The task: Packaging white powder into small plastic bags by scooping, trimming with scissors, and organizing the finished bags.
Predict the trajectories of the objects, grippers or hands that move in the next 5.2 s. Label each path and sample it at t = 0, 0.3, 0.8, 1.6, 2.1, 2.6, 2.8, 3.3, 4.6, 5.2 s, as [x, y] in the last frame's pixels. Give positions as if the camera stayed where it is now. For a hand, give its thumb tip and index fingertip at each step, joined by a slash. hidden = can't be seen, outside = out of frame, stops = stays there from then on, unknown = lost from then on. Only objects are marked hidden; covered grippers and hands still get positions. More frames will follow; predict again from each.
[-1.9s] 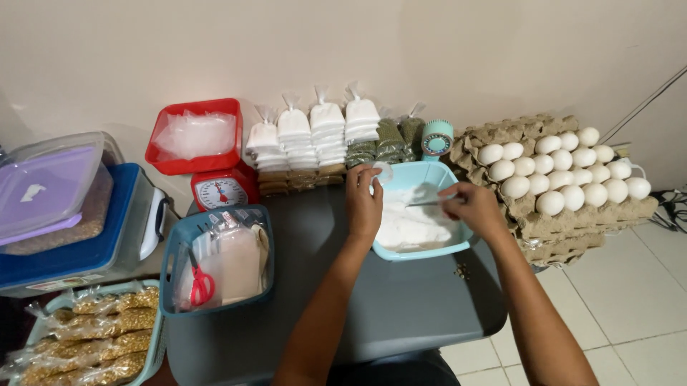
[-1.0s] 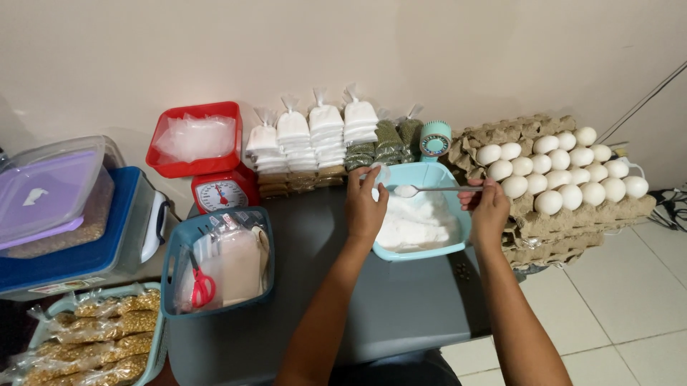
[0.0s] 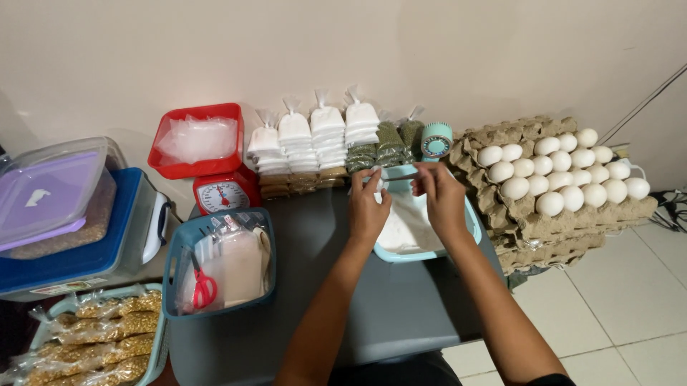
metal spoon: [405, 178] [401, 185] [442, 184] [426, 198] [430, 194] [425, 200] [426, 200] [437, 184] [420, 179] [425, 200]
right hand: [422, 168]/[417, 167] [415, 184]/[408, 182] [484, 175]/[465, 178] [454, 185]/[441, 191] [480, 180]/[460, 183] [456, 180]/[443, 189] [463, 179]/[447, 189] [491, 179]/[472, 180] [466, 177]/[448, 179] [456, 184]/[444, 192]

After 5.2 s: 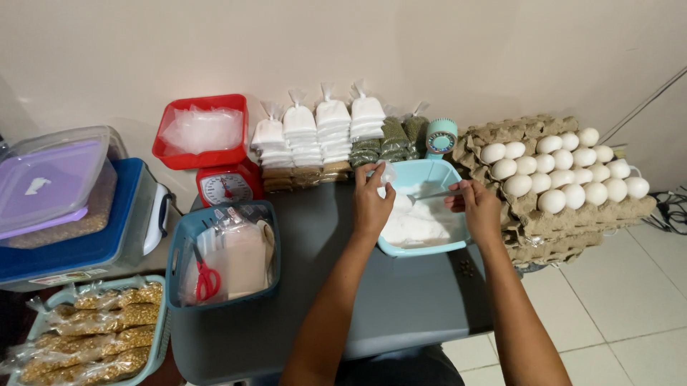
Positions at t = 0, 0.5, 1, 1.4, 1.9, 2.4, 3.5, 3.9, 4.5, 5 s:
metal spoon: [432, 196] [427, 196] [431, 197] [435, 192] [444, 179] [421, 170] [440, 197] [424, 198] [432, 194] [439, 187]
right hand: [463, 180]/[451, 189] [456, 183]/[443, 189] [464, 180]/[449, 187] [480, 180]/[462, 184] [500, 172]/[481, 173] [466, 155]/[448, 163] [472, 185]/[463, 194] [448, 187]/[435, 192] [475, 185]/[456, 190] [494, 184]/[472, 186]

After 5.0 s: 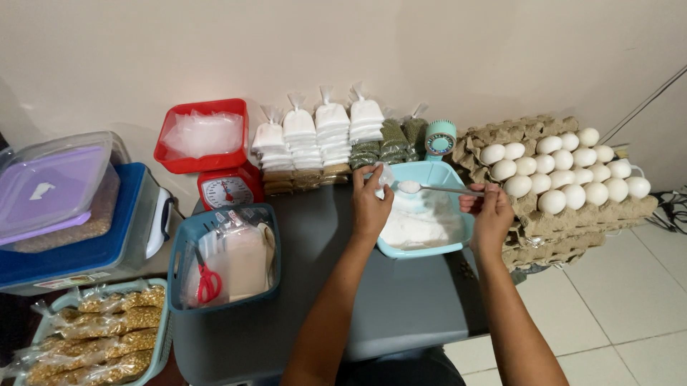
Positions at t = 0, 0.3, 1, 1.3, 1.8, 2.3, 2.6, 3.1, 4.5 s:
metal spoon: [440, 189] [441, 179] [397, 178] [426, 171] [428, 191] [422, 197] [423, 196] [433, 190] [407, 171]
right hand: [495, 185]/[473, 187] [499, 176]/[478, 176] [405, 178]/[403, 185] [476, 166]/[456, 168] [452, 178]/[443, 187] [447, 184]/[437, 190] [449, 184]/[437, 188] [480, 179]/[461, 182] [441, 157]/[429, 164]

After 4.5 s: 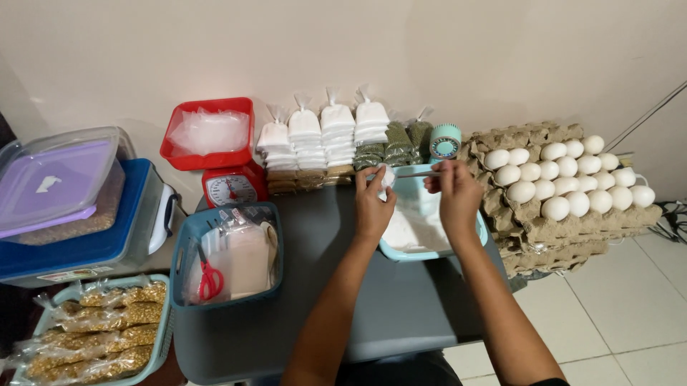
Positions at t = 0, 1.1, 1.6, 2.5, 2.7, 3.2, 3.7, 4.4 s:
metal spoon: [412, 175] [444, 191] [438, 201] [435, 197] [438, 193] [448, 184] [426, 174] [400, 176]
right hand: [447, 162]/[435, 169] [471, 178]/[459, 186] [467, 182]/[453, 193] [471, 182]/[454, 188] [483, 182]/[464, 187] [500, 180]/[480, 180] [478, 162]/[459, 168] [411, 175]/[406, 178]

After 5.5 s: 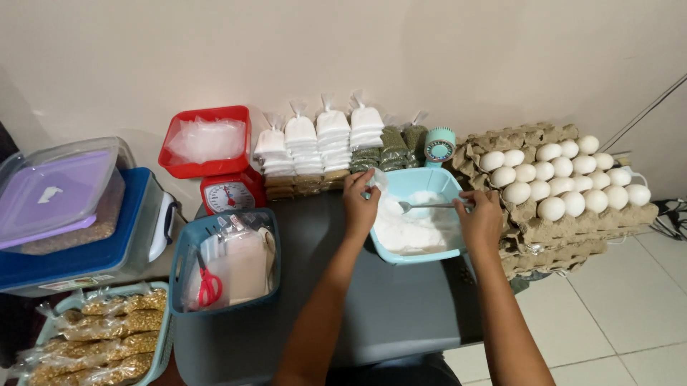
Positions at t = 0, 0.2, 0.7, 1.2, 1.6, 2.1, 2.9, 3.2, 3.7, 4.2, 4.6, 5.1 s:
metal spoon: [433, 205] [436, 204] [462, 216] [460, 224] [476, 216] stops
small clear plastic bag with white powder: [377, 182] [376, 182] [379, 183] [390, 185] [404, 190] [408, 192] [400, 196] [395, 194] [406, 198] [408, 193] [411, 195] [405, 194]
left hand: [373, 188]/[371, 169] [371, 188]/[371, 168] [371, 179]/[370, 164] [385, 182]/[387, 165] [393, 182]/[403, 167] [412, 189]/[408, 183] [415, 179]/[407, 195] [410, 173]/[407, 191] [414, 183]/[409, 199] [414, 194]/[413, 194] [414, 206]/[413, 201] [410, 189]/[409, 190]
right hand: [457, 201]/[462, 197] [459, 205]/[462, 199] [484, 189]/[489, 183] [481, 206]/[485, 204] [444, 208]/[465, 177] [398, 206]/[398, 201] [398, 206]/[395, 206] [402, 205]/[395, 206] [396, 200]/[402, 210] [397, 217]/[402, 209] [397, 214]/[402, 204] [397, 207]/[394, 199]

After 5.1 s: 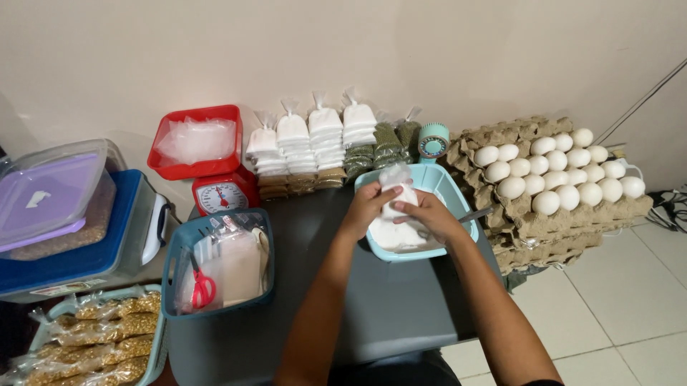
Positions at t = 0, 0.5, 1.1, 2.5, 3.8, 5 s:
left hand: [403, 189]/[402, 189] [413, 157]/[415, 159] [386, 95]/[396, 89] [410, 180]/[409, 195] [407, 186]/[411, 186] [393, 179]/[403, 171]
right hand: [391, 207]/[388, 199] [392, 210]/[392, 204] [389, 212]/[389, 205] [393, 199]/[393, 194] [398, 195]/[395, 203] [389, 209]/[385, 213]

